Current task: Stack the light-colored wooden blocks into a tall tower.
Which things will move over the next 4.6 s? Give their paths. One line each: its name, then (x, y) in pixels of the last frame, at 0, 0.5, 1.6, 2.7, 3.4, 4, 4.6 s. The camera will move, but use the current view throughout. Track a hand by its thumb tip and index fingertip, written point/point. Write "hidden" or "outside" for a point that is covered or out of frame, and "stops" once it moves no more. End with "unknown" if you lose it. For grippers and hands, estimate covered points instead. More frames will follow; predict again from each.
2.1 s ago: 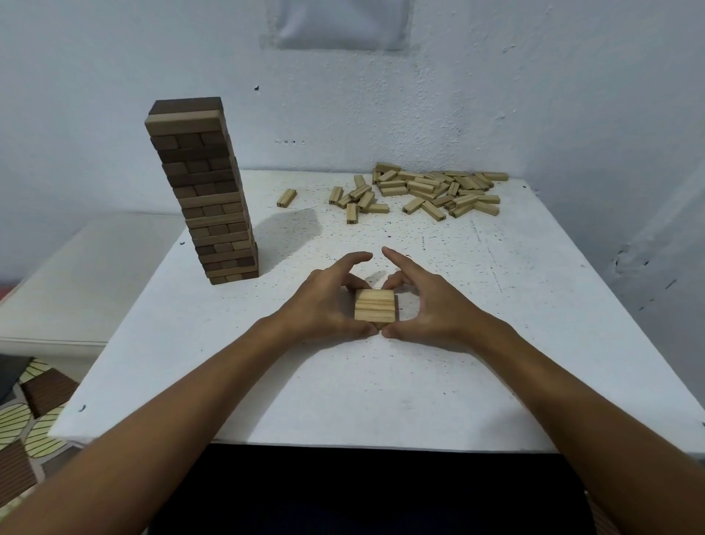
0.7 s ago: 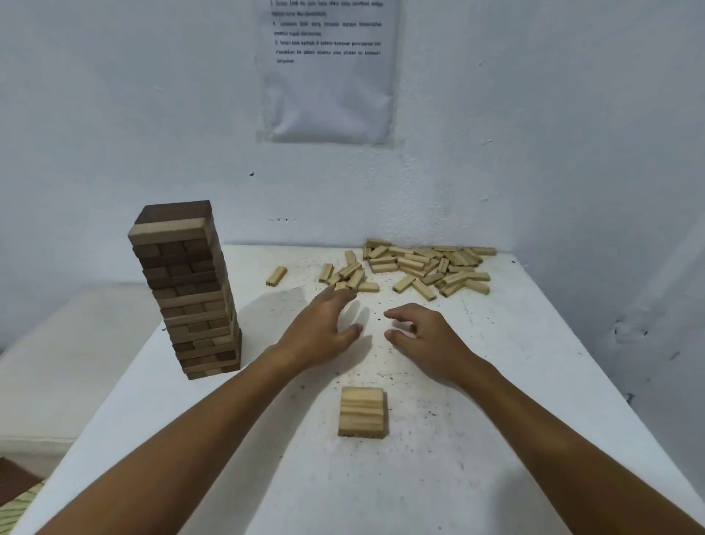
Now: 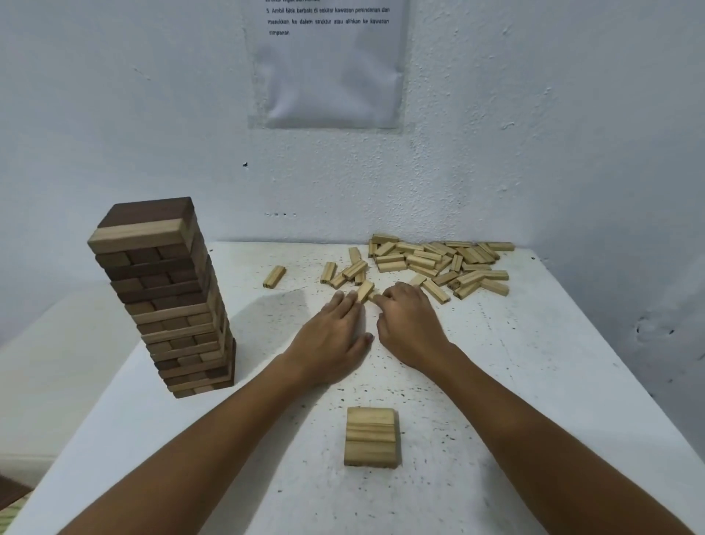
light wooden block: hidden hidden (343, 363) (350, 362) (351, 363) (350, 361) (356, 396)
light wooden block: (365, 291) (366, 340) (360, 363) (365, 361) (366, 362) (364, 360) (374, 390)
light wooden block: (383, 318) (393, 353) (392, 376) (377, 363) (378, 363) (378, 361) (389, 395)
left hand: (373, 327)/(360, 290) (352, 357)/(366, 339) (357, 383)/(353, 334) (362, 379)/(362, 333) (364, 384)/(361, 317) (362, 384)/(358, 317) (373, 420)/(369, 335)
right hand: (384, 316)/(377, 297) (393, 356)/(389, 349) (391, 381)/(373, 327) (376, 378)/(371, 339) (370, 386)/(367, 322) (368, 383)/(363, 320) (379, 423)/(369, 346)

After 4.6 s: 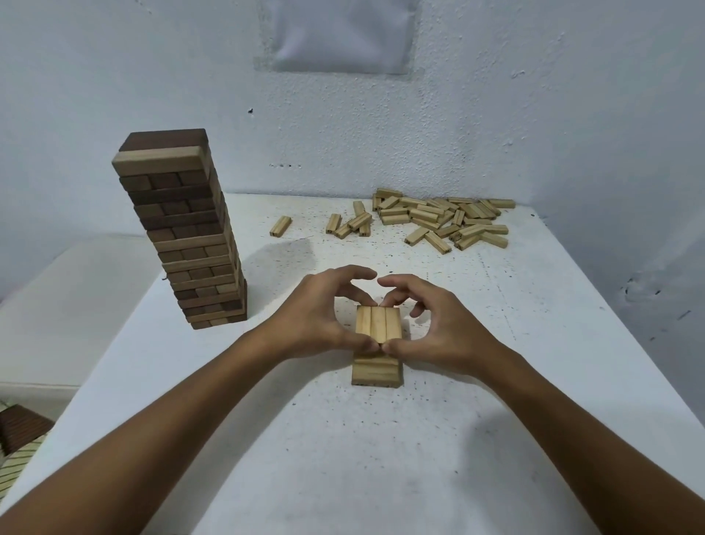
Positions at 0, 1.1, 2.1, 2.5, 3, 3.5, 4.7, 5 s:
light wooden block: (363, 322) (362, 350) (362, 353) stops
light wooden block: (378, 324) (377, 351) stops
light wooden block: (393, 324) (393, 351) (392, 354) stops
left hand: (378, 346)/(375, 273) (376, 378)/(375, 300) (374, 392)/(370, 283) (378, 390)/(370, 285) (375, 386)/(370, 288) (373, 389)/(367, 291) (425, 259)/(423, 225) (421, 261)/(418, 235)
right hand: (384, 346)/(376, 280) (382, 373)/(377, 306) (382, 390)/(383, 301) (381, 391)/(382, 301) (378, 389)/(381, 300) (377, 388)/(381, 300) (433, 248)/(437, 222) (428, 258)/(434, 240)

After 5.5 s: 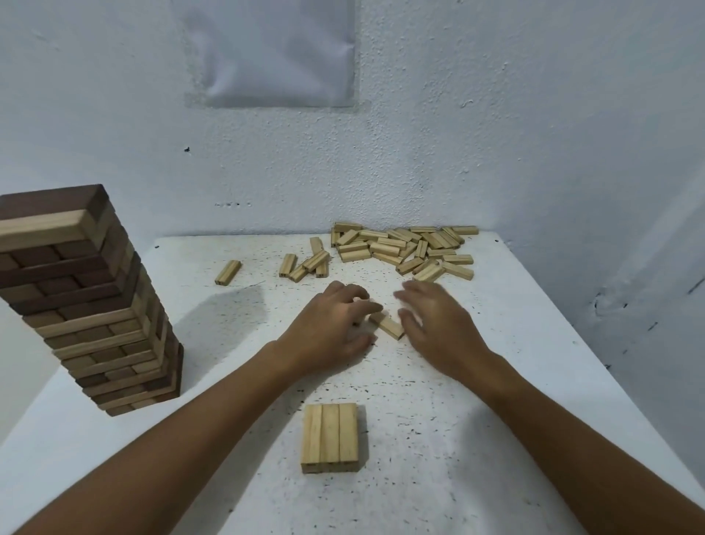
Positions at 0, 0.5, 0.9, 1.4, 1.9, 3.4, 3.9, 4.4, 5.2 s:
light wooden block: hidden hidden hidden (315, 337) (315, 333) (335, 331) stops
light wooden block: (388, 324) (381, 330) (351, 347) (336, 338) stops
light wooden block: hidden hidden (371, 341) (364, 350) (356, 360) (334, 354) stops
left hand: (373, 335)/(377, 309) (389, 332)/(378, 319) (356, 355)/(341, 342) (324, 354)/(324, 329) (332, 342)/(327, 322) (301, 291)/(310, 264) (294, 286)/(302, 263) (331, 310)/(329, 283) (322, 357)/(324, 326)
right hand: (401, 309)/(397, 289) (404, 308)/(397, 296) (367, 351)/(355, 318) (349, 335)/(340, 324) (353, 368)/(334, 338) (379, 282)/(372, 270) (371, 280)/(368, 265) (345, 304)/(356, 273) (349, 357)/(343, 311)

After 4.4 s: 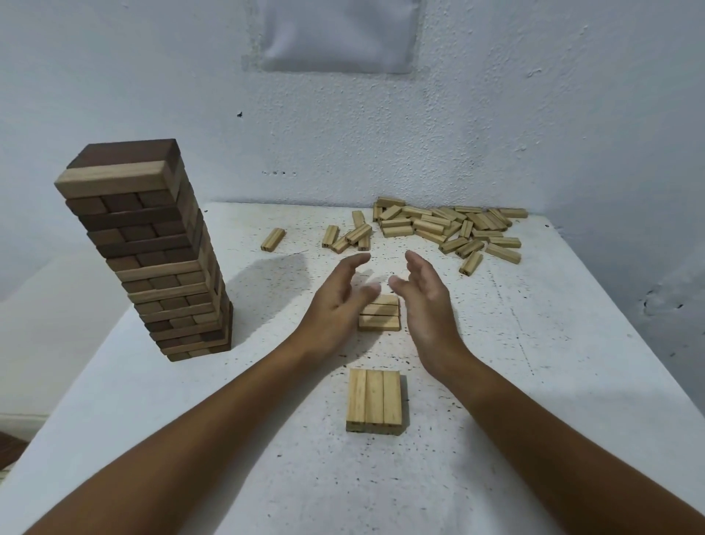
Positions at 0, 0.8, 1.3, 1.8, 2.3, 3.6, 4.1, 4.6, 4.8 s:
light wooden block: (381, 300) (380, 300) (380, 301) (379, 301) (378, 316) (378, 373) stops
light wooden block: (380, 310) (380, 311) (380, 311) (380, 311) (378, 329) (378, 390) stops
light wooden block: (379, 322) (379, 322) (379, 323) (380, 323) (378, 343) (376, 407) stops
left hand: (378, 281)/(376, 254) (363, 326)/(367, 297) (366, 326)/(367, 297) (367, 331)/(368, 288) (362, 351)/(360, 302) (362, 418)/(361, 362) (360, 421)/(363, 360) (365, 415)/(362, 358) (361, 370)/(355, 340)
right hand: (391, 276)/(403, 247) (390, 329)/(386, 284) (389, 328)/(387, 283) (388, 334)/(387, 279) (392, 353)/(385, 296) (392, 420)/(383, 359) (388, 421)/(384, 356) (395, 403)/(384, 353) (396, 377)/(387, 342)

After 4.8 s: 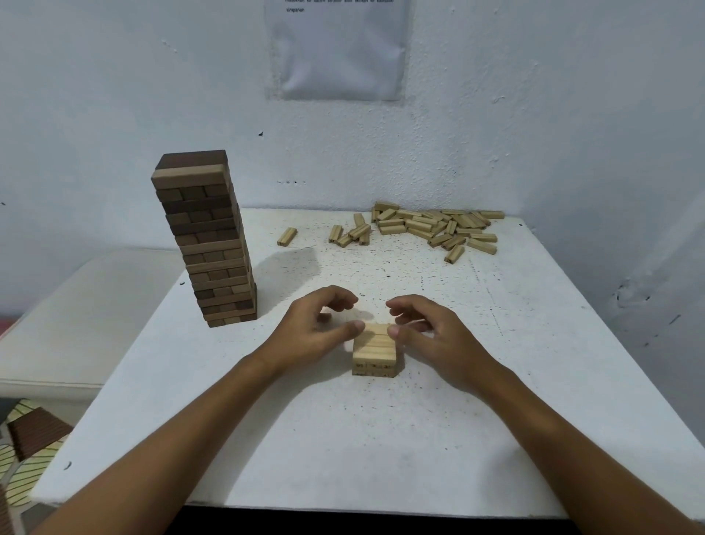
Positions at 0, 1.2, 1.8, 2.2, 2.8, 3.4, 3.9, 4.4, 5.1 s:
light wooden block: (287, 236) (307, 231) (335, 267) (358, 296) (364, 294) stops
light wooden block: (335, 234) (337, 230) (358, 271) (366, 283) (375, 296) (376, 298) (375, 295) (376, 297) (379, 302)
light wooden block: (359, 231) (354, 234) (379, 285) (387, 297) (386, 296) (387, 297) (387, 295) (387, 296) (393, 300)
light wooden block: (345, 240) (346, 245) (376, 255) stops
left hand: (363, 322)/(358, 304) (339, 247)/(339, 225) (366, 287)/(361, 281) (374, 312)/(364, 268) (375, 312)/(379, 271) (378, 311)/(380, 278) (375, 312)/(375, 269) (375, 312)/(374, 266) (372, 319)/(372, 269)
right hand: (390, 327)/(383, 305) (351, 246)/(341, 231) (386, 296)/(371, 292) (380, 305)/(379, 282) (383, 308)/(381, 283) (381, 313)/(380, 283) (374, 315)/(375, 269) (377, 314)/(375, 270) (381, 322)/(378, 272)

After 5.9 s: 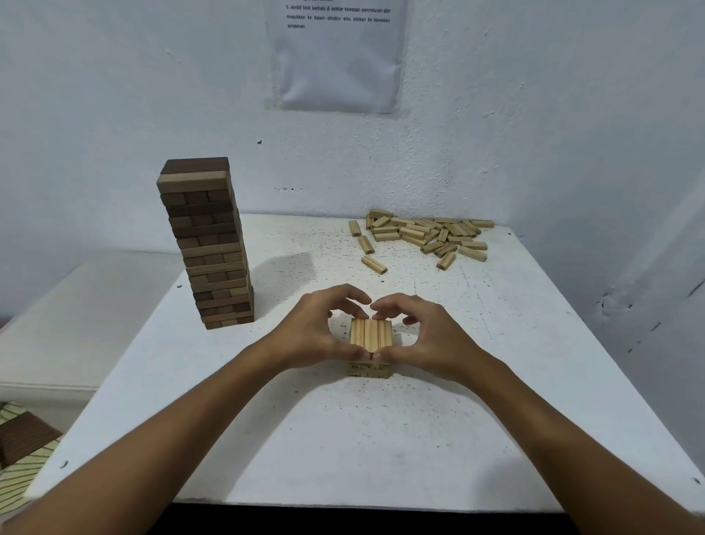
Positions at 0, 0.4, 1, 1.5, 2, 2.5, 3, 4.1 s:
light wooden block: (374, 264) (374, 264) (374, 264) (374, 264) (374, 264) (374, 264) (383, 268) (406, 297)
light wooden block: (446, 260) (446, 260) (446, 260) (446, 260) (446, 260) (446, 260) hidden (416, 299)
left hand: (368, 354)/(371, 300) (364, 354)/(370, 303) (366, 357)/(371, 300) (365, 358)/(370, 303) (367, 315)/(368, 296) (381, 274)/(382, 268) (384, 272)/(386, 269) (403, 310)/(410, 283)
right hand: (373, 357)/(369, 306) (372, 357)/(368, 306) (372, 360)/(369, 309) (372, 359)/(367, 309) (385, 321)/(376, 307) (416, 295)/(412, 281) (439, 261)/(437, 245) (422, 324)/(415, 298)

